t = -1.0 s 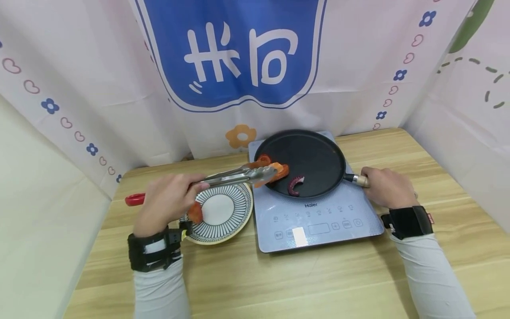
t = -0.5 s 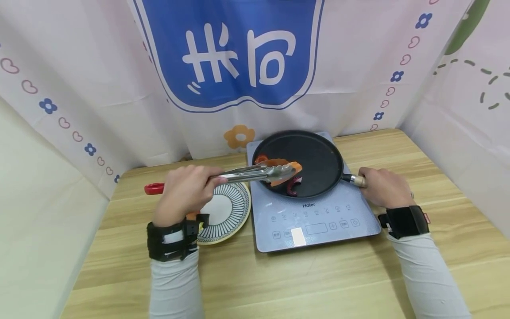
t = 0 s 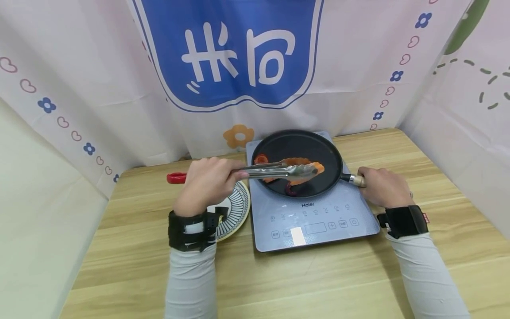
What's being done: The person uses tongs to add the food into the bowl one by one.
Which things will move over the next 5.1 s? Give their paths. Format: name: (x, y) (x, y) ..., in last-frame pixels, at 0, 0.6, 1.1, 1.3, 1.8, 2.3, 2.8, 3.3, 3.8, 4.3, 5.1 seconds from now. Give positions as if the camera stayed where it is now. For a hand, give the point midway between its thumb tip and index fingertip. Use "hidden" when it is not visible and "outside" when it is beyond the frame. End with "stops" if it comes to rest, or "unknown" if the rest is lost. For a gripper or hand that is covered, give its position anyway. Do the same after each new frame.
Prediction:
metal tongs with red handle: (243, 173) (258, 177) (261, 180) (262, 182) (265, 186) (264, 189) (246, 191) (217, 200) (191, 210) (164, 226) (141, 248)
pork belly slice: (306, 173) (317, 180) stops
left hand: (240, 174) (256, 176) (261, 179) (263, 182) (265, 188) (265, 191) (244, 197) (216, 204) (191, 216) (166, 226) (144, 249)

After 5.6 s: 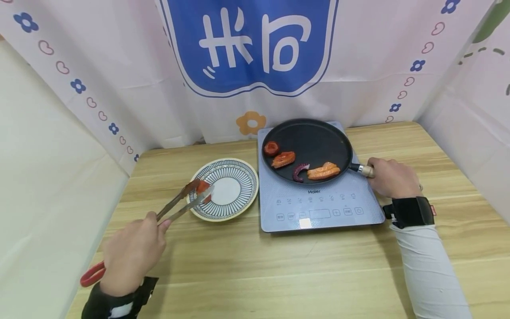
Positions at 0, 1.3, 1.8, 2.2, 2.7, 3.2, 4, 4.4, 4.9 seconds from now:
metal tongs with red handle: (155, 226) (162, 225) (161, 223) (162, 219) (163, 216) (166, 215) (175, 212) (177, 212) (182, 210)
reddish-brown chicken wing: (202, 190) (200, 189) (199, 187) (201, 185) (204, 182) (208, 179) (212, 178) (214, 177) (220, 173)
left hand: (156, 226) (163, 227) (161, 225) (161, 221) (161, 220) (164, 220) (170, 219) (172, 218) (177, 217)

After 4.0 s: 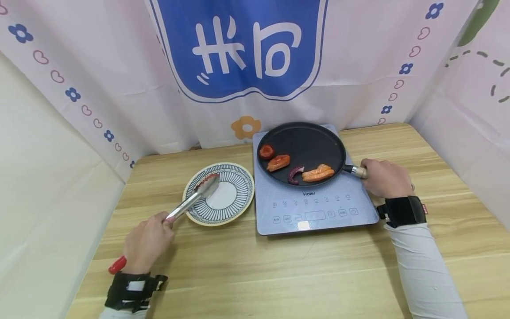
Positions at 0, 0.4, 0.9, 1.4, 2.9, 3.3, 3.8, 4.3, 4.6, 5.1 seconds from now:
metal tongs with red handle: (171, 217) (173, 217) (178, 214) (183, 212) (195, 201) (199, 198) (208, 195) (214, 193) (218, 190) (224, 186)
reddish-brown chicken wing: (207, 182) (209, 181) (216, 177) (219, 174) (236, 165) (241, 163) (249, 161) (257, 160) (262, 159) (268, 156)
left hand: (166, 224) (168, 223) (173, 222) (176, 218) (189, 201) (193, 201) (201, 200) (208, 199) (213, 196) (218, 192)

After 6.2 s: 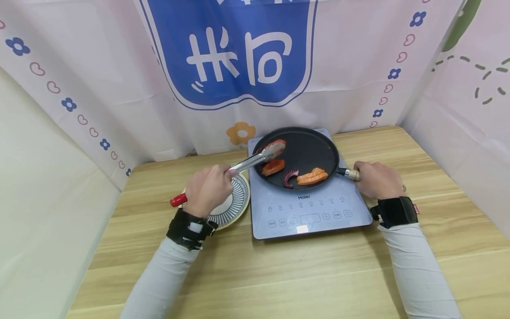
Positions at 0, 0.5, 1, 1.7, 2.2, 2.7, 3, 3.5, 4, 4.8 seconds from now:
metal tongs with red handle: (231, 172) (234, 162) (235, 153) (241, 147) (241, 148) (240, 150) (241, 151) (240, 152) (240, 154) (237, 156)
left hand: (227, 175) (230, 164) (231, 158) (234, 153) (234, 153) (238, 155) (238, 158) (237, 160) (240, 161) (235, 162)

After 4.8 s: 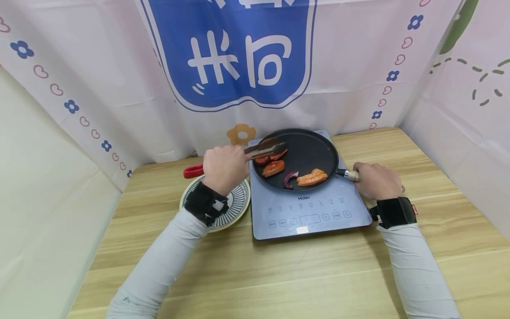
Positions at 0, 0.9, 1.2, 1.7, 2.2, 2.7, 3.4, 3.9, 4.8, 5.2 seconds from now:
metal tongs with red handle: (237, 157) (222, 167) (214, 171) (203, 182) (194, 194) (188, 204) (187, 213) (189, 216) stops
left hand: (236, 163) (217, 172) (210, 175) (200, 185) (191, 198) (185, 208) (183, 217) (185, 217) (189, 215) (189, 212)

